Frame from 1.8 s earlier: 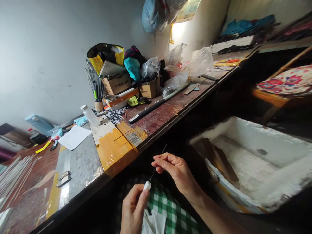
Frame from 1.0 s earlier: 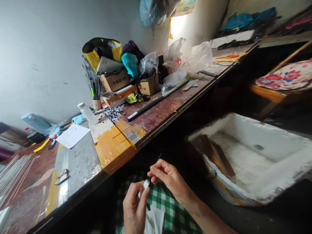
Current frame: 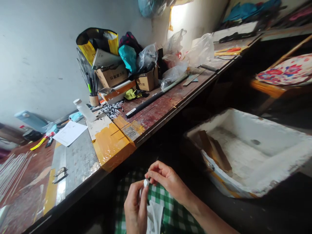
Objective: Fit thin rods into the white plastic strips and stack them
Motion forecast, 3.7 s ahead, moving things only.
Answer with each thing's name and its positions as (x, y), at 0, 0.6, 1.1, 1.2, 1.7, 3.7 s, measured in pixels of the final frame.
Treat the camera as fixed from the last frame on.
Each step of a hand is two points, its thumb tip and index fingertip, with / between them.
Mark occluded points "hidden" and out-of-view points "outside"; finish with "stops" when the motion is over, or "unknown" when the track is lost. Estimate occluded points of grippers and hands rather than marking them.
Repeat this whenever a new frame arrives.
white plastic strip: (145, 185) (140, 186) outside outside outside (114, 224)
thin shiny rod: (154, 169) (148, 168) (62, 199) (58, 197) (56, 191) (118, 178)
white cloth rag: (155, 216) (155, 216) (155, 216) (155, 216) hidden (137, 221)
left hand: (147, 189)/(148, 185) (142, 192)/(141, 186) (66, 216)/(73, 218) (59, 215)/(67, 220) (57, 209)/(65, 213) outside/(115, 220)
right hand: (149, 171)/(149, 174) (143, 170)/(147, 174) (91, 190)/(87, 194) (79, 194)/(75, 198) (65, 194)/(56, 200) (141, 216)/(144, 215)

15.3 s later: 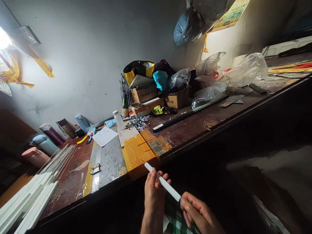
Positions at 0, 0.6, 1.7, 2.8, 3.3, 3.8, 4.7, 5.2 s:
white plastic strip: (163, 182) (164, 181) (167, 205) (179, 203) (181, 206) (160, 197) (176, 204) (172, 189)
thin shiny rod: (135, 153) (136, 152) (168, 149) (192, 163) (198, 163) (135, 169) (143, 167) (141, 156)
left hand: (154, 169)/(156, 171) (154, 167)/(158, 169) (161, 185)/(172, 190) (182, 208)/(182, 208) (182, 212)/(181, 212) (148, 186)/(152, 184) (158, 185)/(160, 185) (160, 170)/(162, 175)
right hand: (180, 196)/(186, 214) (181, 197)/(186, 213) (197, 193)/(185, 188) (191, 168)/(187, 171) (192, 166)/(193, 171) (184, 210)/(182, 214) unknown

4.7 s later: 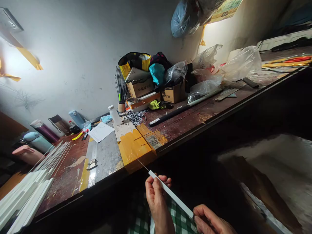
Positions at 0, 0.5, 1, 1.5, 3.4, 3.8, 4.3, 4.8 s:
white plastic strip: (171, 194) (167, 180) (162, 171) (161, 170) (156, 186) (168, 187) (169, 188) (171, 187)
thin shiny rod: (139, 161) (137, 150) (134, 146) (134, 145) (151, 140) (181, 155) (184, 157) (185, 158)
left hand: (154, 177)/(156, 176) (156, 163)/(158, 167) (154, 158)/(156, 161) (155, 158)/(157, 162) (151, 169)/(160, 169) (167, 188)/(171, 190) (171, 194)/(169, 191) (173, 194)/(170, 188)

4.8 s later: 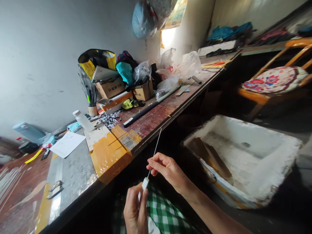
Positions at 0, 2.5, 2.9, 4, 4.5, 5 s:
white plastic strip: (145, 185) (134, 202) (125, 197) (127, 201) (115, 198) (118, 193)
thin shiny rod: (155, 153) (115, 161) (117, 161) (105, 169) (105, 169) (112, 165)
left hand: (147, 191)/(145, 186) (124, 185)/(130, 181) (119, 182)/(128, 179) (116, 186)/(121, 181) (108, 188)/(115, 181) (116, 184)/(121, 183)

